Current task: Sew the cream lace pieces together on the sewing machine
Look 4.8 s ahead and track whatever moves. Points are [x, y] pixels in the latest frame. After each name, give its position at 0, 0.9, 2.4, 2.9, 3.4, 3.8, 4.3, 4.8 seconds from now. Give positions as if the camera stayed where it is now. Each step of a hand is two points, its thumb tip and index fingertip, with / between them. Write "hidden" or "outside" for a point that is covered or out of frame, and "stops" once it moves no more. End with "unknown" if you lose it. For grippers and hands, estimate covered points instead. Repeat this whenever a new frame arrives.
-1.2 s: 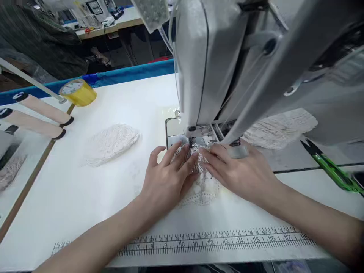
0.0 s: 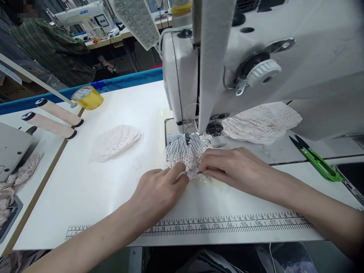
cream lace piece: [190, 158] [193, 146] [189, 149] [190, 147] [187, 149] [187, 145] [185, 142] [185, 138]
left hand: [182, 180]/[183, 181] [185, 151]/[182, 158] [184, 160]/[192, 152] [183, 154]/[191, 149] [185, 167]/[196, 160] [184, 166]/[192, 156] [183, 162]/[190, 153] [184, 161]/[191, 152]
right hand: [205, 168]/[209, 174] [211, 143]/[206, 148] [206, 154]/[197, 157] [200, 146]/[196, 149] [199, 158]/[195, 159] [201, 153]/[196, 156] [198, 153]/[194, 153] [197, 155]/[193, 153]

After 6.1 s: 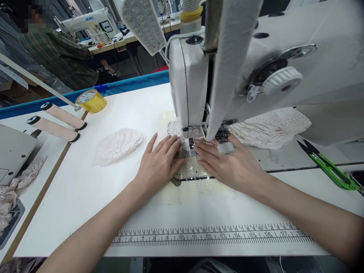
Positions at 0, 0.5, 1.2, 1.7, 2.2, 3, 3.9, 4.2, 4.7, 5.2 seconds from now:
cream lace piece: [185, 140] [191, 164] [198, 167] [200, 167] [195, 161] [195, 159] [193, 155] [192, 151] [189, 145] [185, 140]
left hand: [184, 158]/[183, 144] [184, 162]/[194, 153] [207, 184]/[198, 158] [208, 182]/[199, 156] [197, 186]/[194, 174] [190, 175]/[197, 165] [195, 174]/[197, 160] [197, 177]/[196, 160] [197, 176]/[193, 158] [196, 166]/[192, 148]
right hand: [201, 157]/[199, 155] [202, 164]/[197, 161] [203, 155]/[204, 150] [205, 155]/[202, 150] [199, 189]/[200, 171] [207, 167]/[198, 171] [208, 160]/[196, 161] [210, 159]/[196, 159] [210, 158]/[198, 157] [208, 156]/[197, 150]

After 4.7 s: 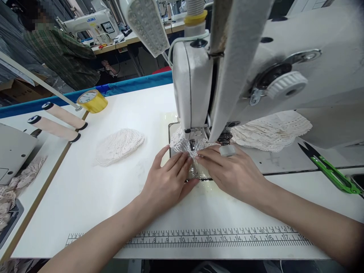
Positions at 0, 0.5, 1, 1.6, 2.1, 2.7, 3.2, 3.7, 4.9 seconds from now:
cream lace piece: [191, 146] [186, 141] [180, 135] [179, 227] [190, 191] [185, 193] [185, 194] [188, 196] [189, 185]
left hand: [198, 178]/[194, 159] [197, 167]/[193, 150] [189, 161]/[186, 144] [194, 198]/[176, 180] [193, 168]/[183, 169] [192, 164]/[180, 181] [195, 171]/[197, 172] [196, 171]/[193, 175] [189, 172]/[194, 170]
right hand: [211, 160]/[199, 158] [209, 158]/[198, 152] [212, 153]/[205, 153] [204, 163]/[204, 160] [196, 178]/[193, 171] [200, 175]/[199, 164] [194, 177]/[196, 169] [207, 169]/[197, 164] [202, 173]/[198, 171]

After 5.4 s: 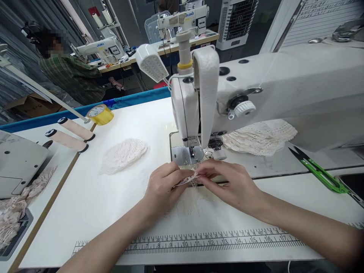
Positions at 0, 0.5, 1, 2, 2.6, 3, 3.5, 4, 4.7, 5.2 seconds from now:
cream lace piece: [189, 187] [189, 188] [189, 192] [187, 203] [186, 188] [186, 183] [186, 178] [186, 177] [182, 168] [187, 162]
left hand: [188, 174]/[193, 173] [190, 176]/[193, 175] [189, 183]/[200, 176] [190, 179]/[189, 161] [196, 181]/[199, 170] [196, 179]/[197, 164] [196, 175]/[196, 161] [197, 175]/[197, 160] [177, 181]/[186, 184] [189, 160]/[193, 158]

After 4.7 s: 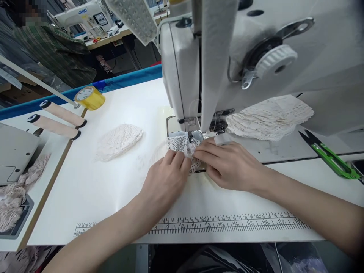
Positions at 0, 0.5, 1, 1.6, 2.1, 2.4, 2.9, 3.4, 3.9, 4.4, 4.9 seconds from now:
cream lace piece: [179, 154] [185, 148] [187, 149] [182, 150] [179, 146] [176, 144] [176, 140] [175, 135] [187, 156] [192, 154] [197, 151]
left hand: [174, 168]/[184, 170] [187, 145]/[191, 144] [187, 156]/[189, 160] [186, 164]/[196, 156] [193, 164]/[194, 152] [194, 170]/[195, 156] [191, 163]/[194, 150] [190, 161]/[194, 149] [181, 154]/[180, 150] [177, 152]/[191, 147] [181, 159]/[196, 152]
right hand: [209, 159]/[195, 157] [201, 142]/[199, 145] [202, 150]/[198, 151] [206, 152]/[199, 157] [201, 151]/[197, 151] [202, 154]/[197, 153] [198, 152]/[197, 148] [198, 151]/[197, 148] [197, 158]/[193, 155] [197, 159]/[197, 153] [203, 148]/[198, 145]

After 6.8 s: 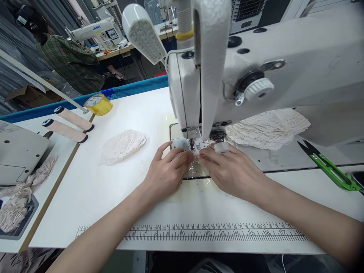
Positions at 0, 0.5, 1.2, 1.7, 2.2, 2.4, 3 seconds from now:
cream lace piece: [200, 148] [199, 147] [199, 143] [196, 144] [199, 145] [203, 150] [162, 198]
left hand: [185, 162]/[195, 158] [181, 160]/[192, 155] [182, 154]/[189, 145] [180, 153]/[186, 145] [189, 163]/[193, 150] [189, 165]/[194, 152] [176, 188]/[175, 186]
right hand: [211, 160]/[199, 157] [211, 159]/[199, 159] [214, 156]/[197, 151] [207, 154]/[201, 146] [218, 148]/[207, 148] [208, 161]/[208, 158] [187, 176]/[185, 184]

